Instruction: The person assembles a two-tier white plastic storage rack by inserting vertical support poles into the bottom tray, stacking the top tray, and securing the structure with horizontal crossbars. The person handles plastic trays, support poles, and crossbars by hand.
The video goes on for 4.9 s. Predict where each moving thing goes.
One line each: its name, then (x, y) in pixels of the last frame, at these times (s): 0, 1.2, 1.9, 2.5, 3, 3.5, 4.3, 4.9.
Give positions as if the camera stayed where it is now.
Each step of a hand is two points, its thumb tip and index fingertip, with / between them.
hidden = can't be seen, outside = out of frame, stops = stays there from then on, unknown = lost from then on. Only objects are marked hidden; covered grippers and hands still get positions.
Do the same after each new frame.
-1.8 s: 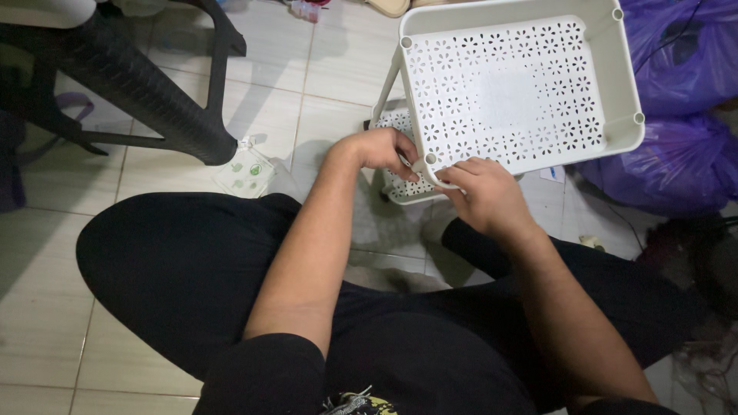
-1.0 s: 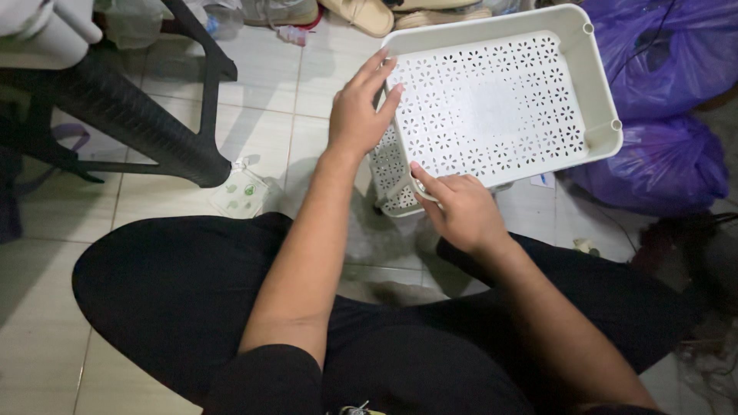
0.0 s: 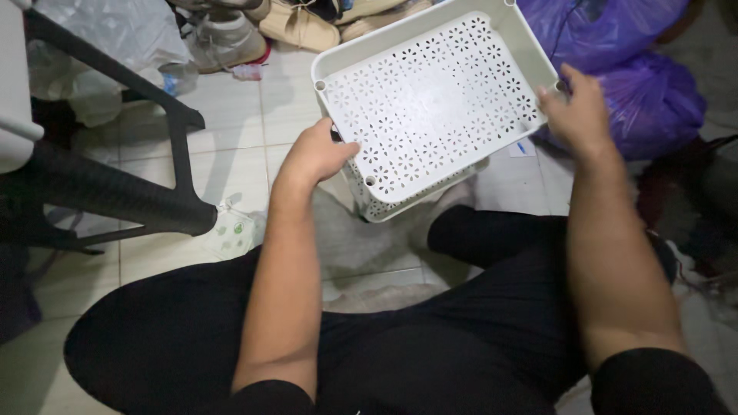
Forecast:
white two-tier plastic rack: (431, 110) (376, 111) (380, 107) (374, 109) (379, 115) (405, 171) (387, 205) (384, 212)
white perforated tray with handle: (14, 92) (14, 92) outside outside outside (360, 46) (381, 91) (382, 98)
white plastic support pole: hidden outside outside outside outside (293, 65) (405, 117) (435, 118)
white plastic support pole: hidden hidden outside outside outside (328, 66) (426, 110) (449, 113)
white plastic support pole: hidden hidden outside outside outside (352, 71) (448, 120) (470, 126)
white plastic support pole: hidden hidden hidden outside outside (414, 63) (497, 115) (488, 120)
left hand: (356, 146)/(347, 129) (271, 92)/(234, 50) outside/(19, 55) outside (244, 90)/(202, 78) (347, 153)/(326, 133) (354, 195)/(342, 177) (351, 196)/(351, 186)
right hand: (540, 89)/(563, 62) (489, 130)/(498, 120) (485, 132)/(496, 119) (481, 132)/(489, 121) (476, 135)/(480, 126) (468, 148)/(470, 112) (460, 175)/(472, 125) (461, 182)/(478, 126)

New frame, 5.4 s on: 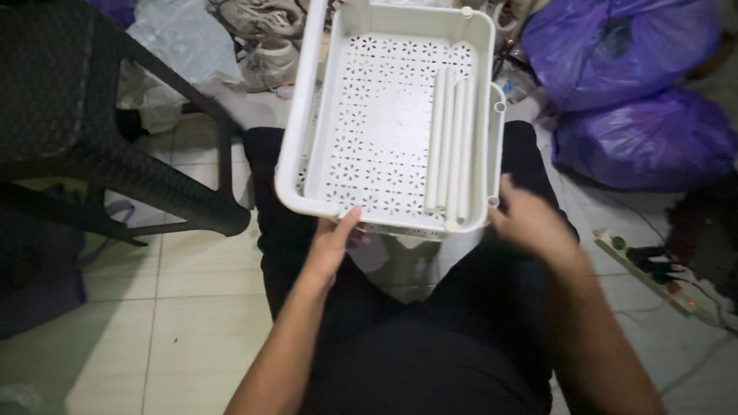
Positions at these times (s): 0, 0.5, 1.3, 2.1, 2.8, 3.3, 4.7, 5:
white two-tier plastic rack: (398, 233) (403, 233) (403, 233) (501, 183) (502, 184) (506, 165) stops
white perforated tray with handle: (392, 119) (401, 120) (426, 115) (426, 115) (426, 115) (426, 115) (426, 115) (417, 119)
white plastic support pole: (436, 138) (440, 125) (570, 113) (594, 149) (575, 160) (570, 159) (564, 177) (564, 177)
white plastic support pole: (445, 136) (474, 128) (474, 128) (474, 128) (474, 128) (474, 128) (561, 86) (590, 69)
left hand: (355, 211)/(356, 205) (369, 216)/(370, 217) (475, 294)/(471, 281) (495, 268)/(502, 258) (494, 268)/(499, 261) (528, 262)/(536, 254) (498, 174)/(489, 155) (469, 241)/(459, 201)
right hand: (489, 200)/(513, 159) (426, 169)/(432, 159) (533, 163)/(529, 149) (535, 192)/(533, 178) (517, 194)/(528, 183) (517, 205)/(528, 174) (528, 124)/(524, 105) (571, 82)/(579, 65)

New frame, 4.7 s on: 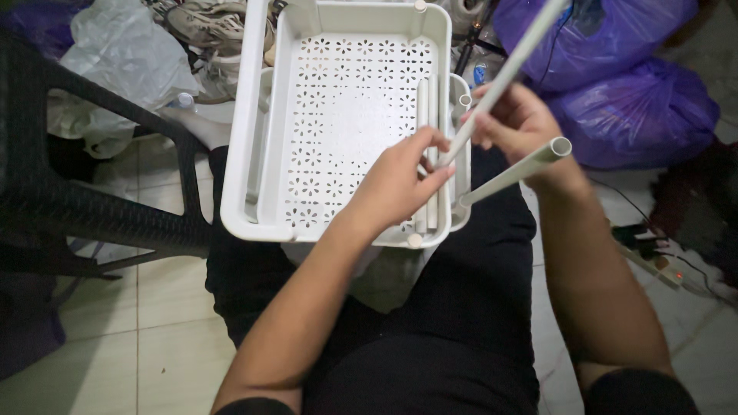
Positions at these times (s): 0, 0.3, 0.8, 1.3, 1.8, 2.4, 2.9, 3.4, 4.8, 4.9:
white two-tier plastic rack: (461, 173) (461, 173) (461, 173) (461, 173) (461, 173) (461, 173) (461, 173) (456, 167) (330, 205) (329, 205)
white plastic support pole: (504, 78) (539, 55) (509, 54) (497, 55) (492, 56) (494, 53) (290, 3) stops
left hand: (453, 173)/(444, 152) (427, 246)/(416, 204) (414, 261)/(419, 233) (413, 258)/(416, 232) (409, 256)/(413, 236) (411, 255)/(411, 233) (84, 167)/(115, 178) (255, 169)/(249, 157) (263, 163)/(224, 143) (270, 160)/(245, 136)
right hand: (481, 117)/(476, 96) (523, 68)/(530, 49) (493, 71)/(493, 60) (484, 79)/(484, 65) (475, 78)/(485, 66) (469, 76)/(490, 71) (498, 194)/(501, 200) (464, 216)/(459, 219) (458, 183)/(434, 169) (463, 181)/(432, 168)

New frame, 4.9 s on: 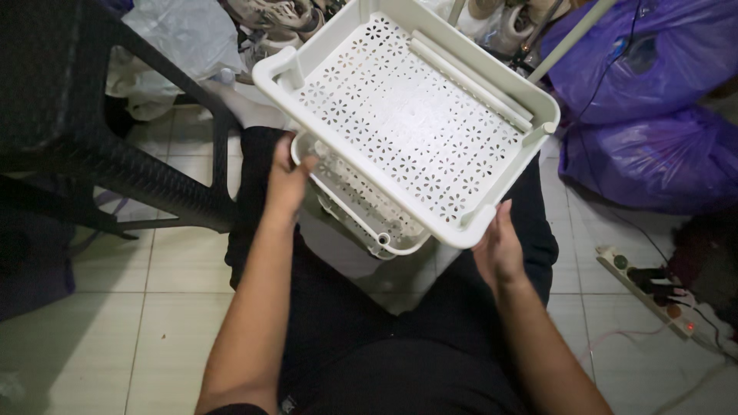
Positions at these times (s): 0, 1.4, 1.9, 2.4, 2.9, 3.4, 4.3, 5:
white two-tier plastic rack: (369, 207) (422, 234) (422, 229) (421, 228) (415, 228) (394, 224) (425, 229) (425, 227)
white perforated tray with handle: (408, 118) (417, 132) (421, 121) stops
white plastic support pole: (467, 89) (467, 89) (467, 89) (428, 71) (434, 36) (444, 186) (376, 233) (373, 231)
left hand: (315, 155)/(294, 128) (345, 219)/(296, 172) (367, 230)/(327, 198) (363, 231)/(332, 206) (361, 229)/(308, 184) (340, 237)/(324, 212) (366, 260)/(353, 247) (363, 258)/(354, 249)
right hand: (507, 203)/(475, 185) (554, 151)/(542, 130) (508, 97)/(505, 64) (484, 91)/(475, 68) (489, 71)/(490, 62) (403, 238)/(393, 226) (368, 258)/(357, 245) (357, 258)/(358, 241)

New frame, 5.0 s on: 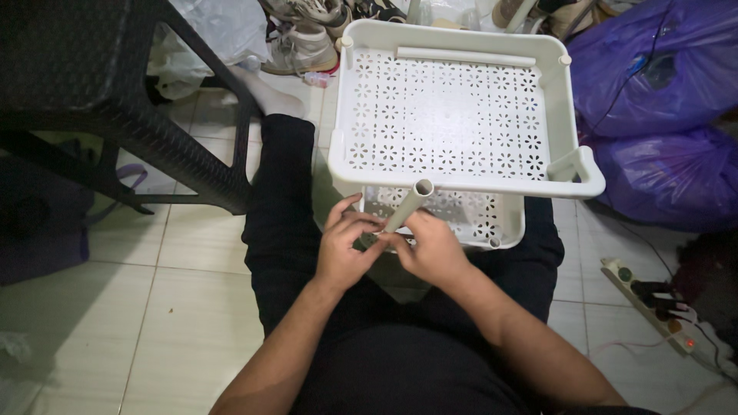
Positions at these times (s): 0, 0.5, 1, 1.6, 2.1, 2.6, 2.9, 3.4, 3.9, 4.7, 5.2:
white two-tier plastic rack: (450, 213) (432, 214) (441, 215) (442, 217) (443, 215) (455, 215) stops
white plastic support pole: (405, 209) (401, 209) (401, 213) (400, 216) (399, 214) (424, 210) stops
white plastic support pole: (466, 56) (466, 56) (466, 56) (459, 62) (462, 79) (591, 45) (630, 191) (648, 217) (637, 210) (612, 226) (625, 221)
left hand: (386, 240)/(379, 230) (389, 237)/(376, 230) (390, 240)/(377, 232) (391, 242)/(378, 236) (391, 242)/(375, 234) (461, 298)/(451, 290) (510, 266)/(491, 211) (511, 246)/(500, 236) (508, 251)/(512, 233) stops
right hand: (384, 237)/(386, 220) (461, 229)/(440, 205) (499, 106)/(492, 66) (498, 85)/(494, 61) (507, 92)/(505, 90) (631, 101)/(621, 89) (695, 203)/(680, 190) (654, 245)/(648, 217) (566, 238)/(587, 188) (529, 237)/(528, 225) (529, 234)/(533, 223)

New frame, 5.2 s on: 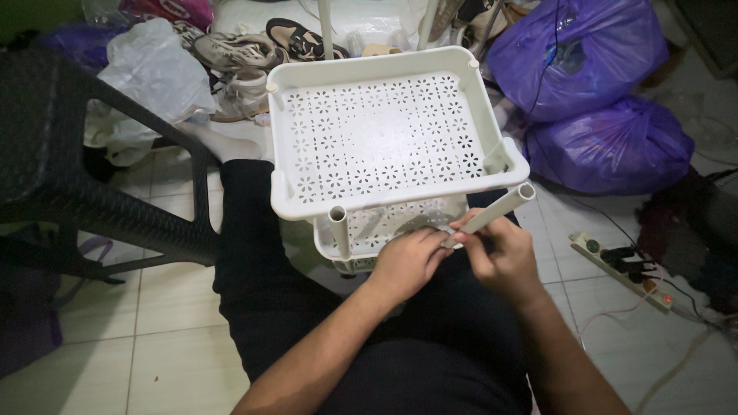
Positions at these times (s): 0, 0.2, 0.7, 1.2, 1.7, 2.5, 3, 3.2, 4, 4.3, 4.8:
white two-tier plastic rack: (390, 224) (390, 223) (388, 223) (388, 224) (386, 218) (364, 214) (314, 220) stops
white perforated tray with handle: (386, 133) (386, 133) (386, 133) (386, 133) (387, 125) (379, 114) (401, 72) (410, 48) (360, 76) (334, 69) (290, 40)
white plastic support pole: (490, 214) (496, 220) (495, 225) (492, 229) (397, 257) stops
left hand: (449, 253)/(450, 236) (448, 253)/(449, 237) (448, 252)/(445, 240) (448, 254)/(443, 243) (424, 265)/(429, 250) (378, 261)/(378, 245) (329, 255)/(320, 245) (203, 165)/(203, 154) (190, 102)/(216, 68) (162, 133)/(123, 63) (150, 108)/(55, 60)
right hand: (461, 233)/(461, 222) (460, 234)/(465, 221) (457, 238)/(457, 227) (449, 238)/(455, 228) (495, 201)/(497, 180) (487, 159)/(489, 150) (540, 81)/(549, 83) (568, 56)/(580, 64) (498, 69)/(519, 58) (481, 133)/(491, 128) (300, 223)/(308, 136)

